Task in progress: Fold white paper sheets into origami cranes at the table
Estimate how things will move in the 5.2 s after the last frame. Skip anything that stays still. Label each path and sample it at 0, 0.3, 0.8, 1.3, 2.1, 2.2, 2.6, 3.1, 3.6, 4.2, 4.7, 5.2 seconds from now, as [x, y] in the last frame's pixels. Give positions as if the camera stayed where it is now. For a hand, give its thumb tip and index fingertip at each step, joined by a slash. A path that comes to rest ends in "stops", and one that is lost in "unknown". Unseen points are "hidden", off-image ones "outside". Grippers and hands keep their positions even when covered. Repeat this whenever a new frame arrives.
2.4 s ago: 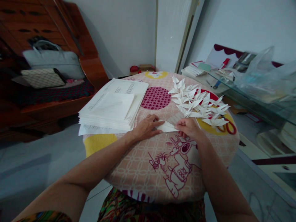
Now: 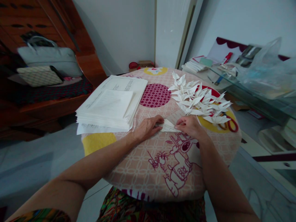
left hand: [161, 127]/[164, 123] [161, 126]/[164, 124] [160, 127]/[164, 124] [160, 127]/[166, 123] [163, 132]/[166, 133] [163, 132]/[167, 133] [162, 132]/[168, 129] [163, 130]/[169, 122] [163, 130]/[168, 122] [161, 125]/[166, 122] stops
right hand: [176, 127]/[178, 127] [175, 129]/[177, 128] [174, 127]/[175, 126] [176, 125]/[177, 126] [179, 127]/[178, 126] [179, 127]/[179, 126] [178, 127]/[179, 126] [172, 126]/[176, 129] [171, 128]/[171, 129] [171, 130]/[166, 133] [171, 135]/[164, 134] [169, 135]/[163, 133]

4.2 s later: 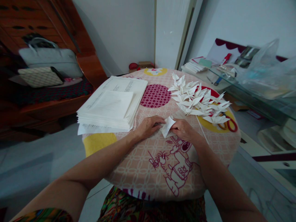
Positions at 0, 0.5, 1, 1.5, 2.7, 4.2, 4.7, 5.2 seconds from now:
partly folded white origami paper: [168, 126] [169, 125] [169, 125] [168, 124] [167, 124] [162, 123] stops
left hand: [161, 125]/[166, 123] [162, 127]/[166, 123] [161, 127]/[166, 123] [160, 127]/[165, 122] [164, 122]/[166, 119] [158, 114]/[155, 120] [156, 115]/[158, 117] [162, 119]/[161, 114]
right hand: [171, 130]/[166, 133] [171, 135]/[164, 134] [169, 135]/[163, 133] [171, 132]/[164, 131] [167, 126]/[165, 123] [164, 127]/[165, 128] [165, 128]/[165, 128] [168, 130]/[167, 133]

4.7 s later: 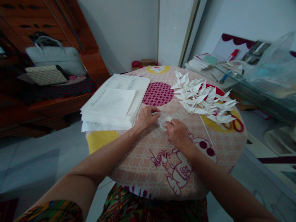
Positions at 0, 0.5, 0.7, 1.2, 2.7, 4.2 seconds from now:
left hand: [159, 114]/[160, 115] [164, 117]/[163, 113] [163, 120]/[163, 109] [161, 119]/[164, 114] [164, 120]/[166, 120] [160, 119]/[165, 116]

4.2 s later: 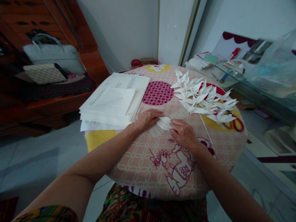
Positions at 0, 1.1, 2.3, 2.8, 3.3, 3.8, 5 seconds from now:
partly folded white origami paper: [165, 123] [164, 122] [170, 125] [170, 125] [163, 122] [160, 121] [159, 120]
left hand: [159, 118]/[165, 116] [157, 117]/[157, 118] [162, 128]/[169, 125] [159, 124]/[168, 124] [156, 121]/[163, 120] [149, 116]/[155, 114] [148, 116]/[149, 116]
right hand: [172, 129]/[168, 127] [175, 128]/[170, 128] [180, 127]/[173, 127] [180, 127]/[176, 129] [167, 130]/[164, 129] [164, 131]/[159, 126] [158, 131]/[155, 121]

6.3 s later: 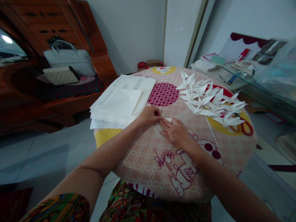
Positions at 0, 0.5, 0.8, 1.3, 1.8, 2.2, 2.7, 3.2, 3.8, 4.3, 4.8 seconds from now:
partly folded white origami paper: [166, 121] [165, 120] [165, 121] [166, 123] [172, 122] [176, 130] [174, 137] [170, 132] [169, 127] [170, 123] [172, 122]
left hand: [160, 118]/[160, 118] [156, 117]/[159, 117] [152, 115]/[155, 115] [162, 121]/[160, 118] [167, 119]/[162, 116] [169, 123]/[168, 122] [170, 130]/[166, 132] [168, 126]/[163, 129] [166, 123]/[162, 126] [167, 119]/[162, 123] [173, 127]/[170, 127]
right hand: [161, 132]/[159, 122] [163, 132]/[160, 124] [166, 132]/[162, 127] [173, 127]/[168, 126] [177, 123]/[176, 117] [177, 124]/[178, 128] [173, 129]/[174, 134] [177, 129]/[178, 133] [182, 128]/[183, 131] [181, 122]/[180, 124] [174, 123]/[176, 129]

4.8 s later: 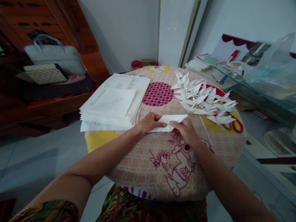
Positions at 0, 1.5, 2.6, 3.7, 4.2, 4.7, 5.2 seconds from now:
left hand: [168, 127]/[165, 127] [163, 130]/[167, 123] [152, 125]/[163, 119] [161, 128]/[165, 121] [160, 128]/[162, 123] [162, 120]/[160, 119] [163, 122]/[162, 122]
right hand: [169, 123]/[171, 128] [172, 123]/[175, 129] [176, 130]/[169, 132] [172, 126]/[170, 123] [170, 126]/[169, 120] [175, 126]/[173, 129] [174, 127]/[171, 128]

